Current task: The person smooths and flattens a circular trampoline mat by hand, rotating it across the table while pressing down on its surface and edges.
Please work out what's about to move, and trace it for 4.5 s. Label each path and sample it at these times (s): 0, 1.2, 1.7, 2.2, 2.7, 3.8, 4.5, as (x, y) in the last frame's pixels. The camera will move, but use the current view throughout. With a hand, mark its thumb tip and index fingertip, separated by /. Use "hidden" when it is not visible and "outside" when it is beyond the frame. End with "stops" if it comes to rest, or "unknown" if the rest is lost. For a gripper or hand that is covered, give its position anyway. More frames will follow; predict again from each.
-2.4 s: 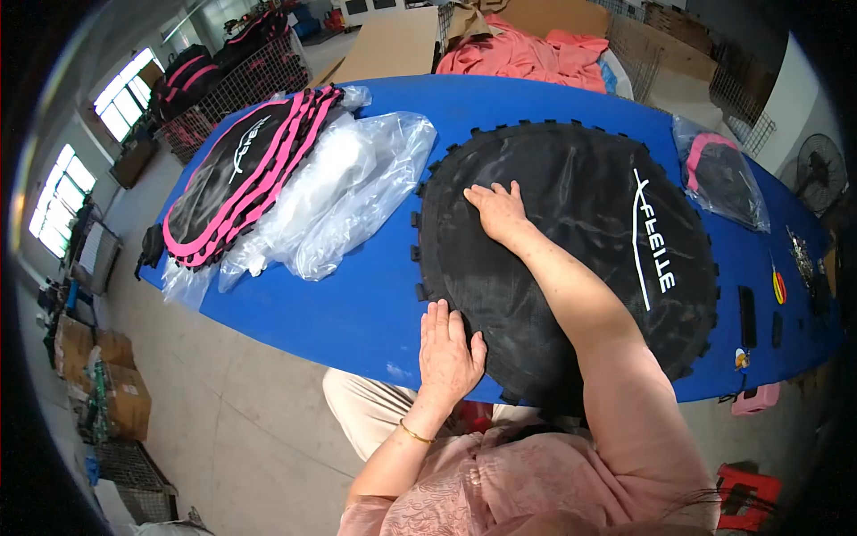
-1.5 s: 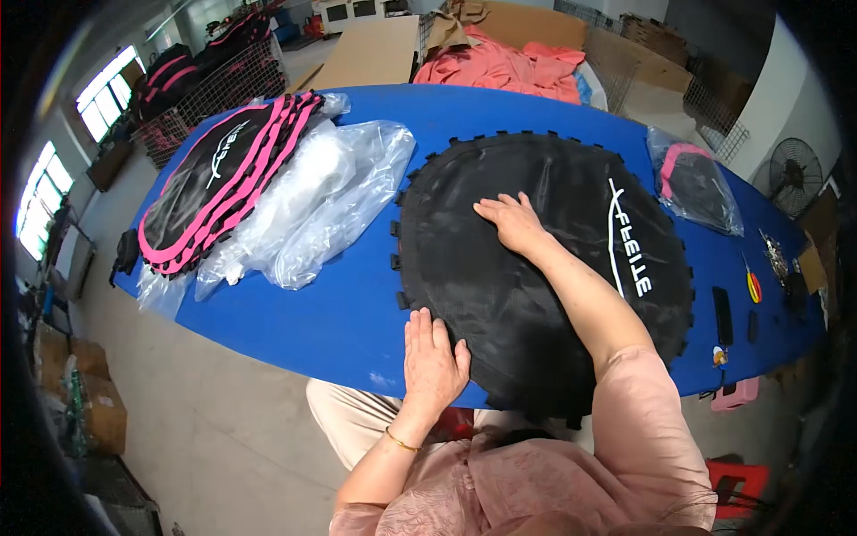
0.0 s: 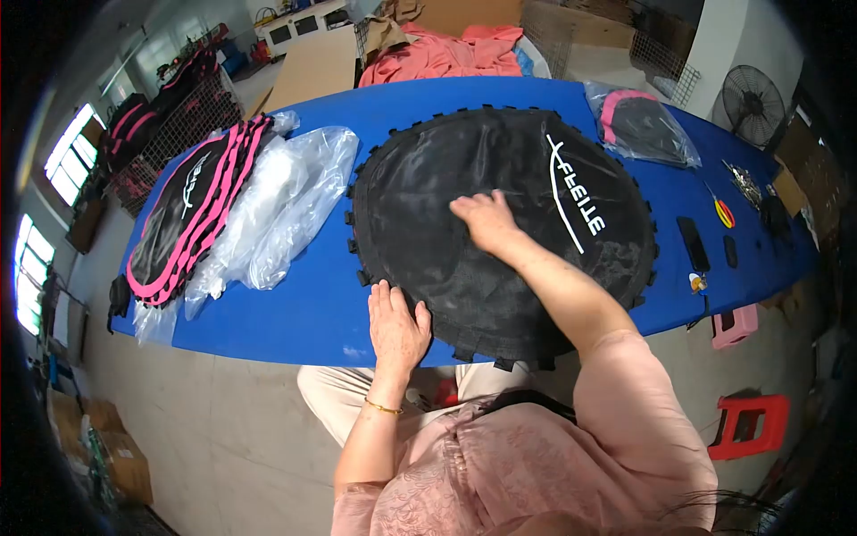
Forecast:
right hand: (474, 220)/(455, 205) (528, 201)/(514, 186) (464, 279)/(435, 264) (556, 268)/(526, 246) (525, 236)/(503, 217) (392, 214)/(380, 207) (546, 217)/(533, 205)

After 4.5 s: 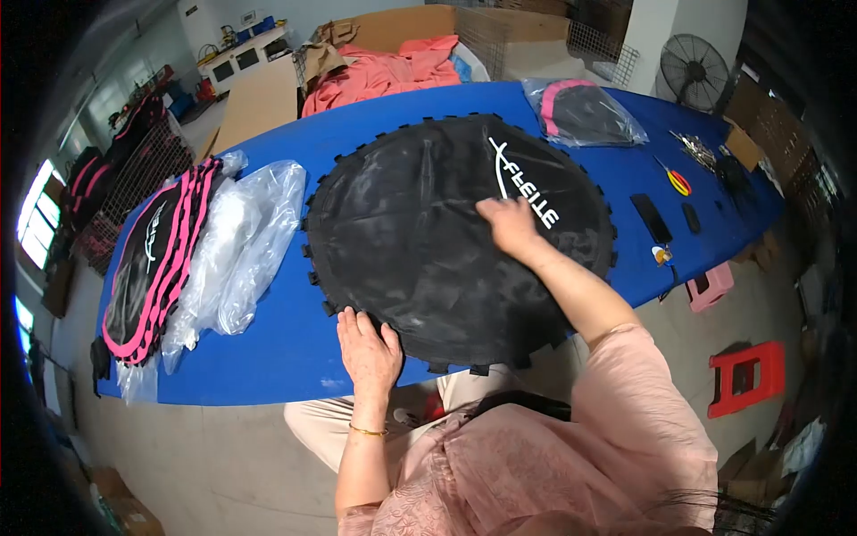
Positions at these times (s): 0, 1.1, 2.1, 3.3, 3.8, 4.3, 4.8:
round black trampoline mat with white logo: (458, 234) (464, 233) (455, 232) (455, 230) (463, 236) (479, 234) (492, 230)
left hand: (385, 327)/(361, 312) (382, 329)/(359, 313) (386, 328)/(360, 312) (385, 327)/(363, 312) (384, 326)/(361, 312) (379, 327)/(363, 312) (474, 338)/(463, 313)
right hand: (498, 219)/(483, 210) (585, 257)/(568, 237) (469, 199)/(463, 190) (366, 277)/(346, 270) (542, 292)/(509, 282) (480, 328)/(451, 315) (473, 332)/(462, 328)

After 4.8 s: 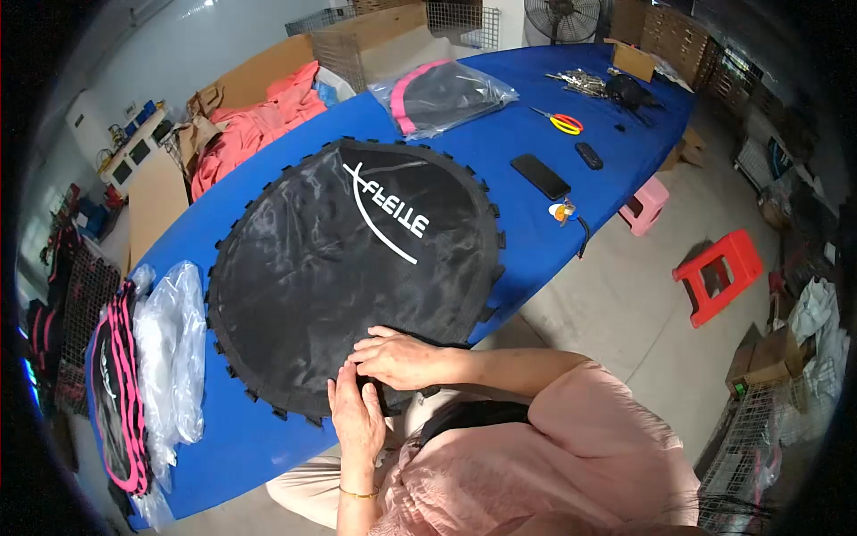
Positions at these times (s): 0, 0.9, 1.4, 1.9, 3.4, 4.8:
left hand: (369, 386)/(354, 363) (260, 345)/(240, 336) (263, 289)/(248, 282) (296, 283)/(280, 270) (242, 326)/(227, 315) (384, 368)/(367, 341)
right hand: (373, 377)/(362, 376) (429, 284)/(422, 266) (429, 283)/(421, 266) (428, 282)/(423, 267) (426, 286)/(421, 267) (472, 282)/(468, 261)

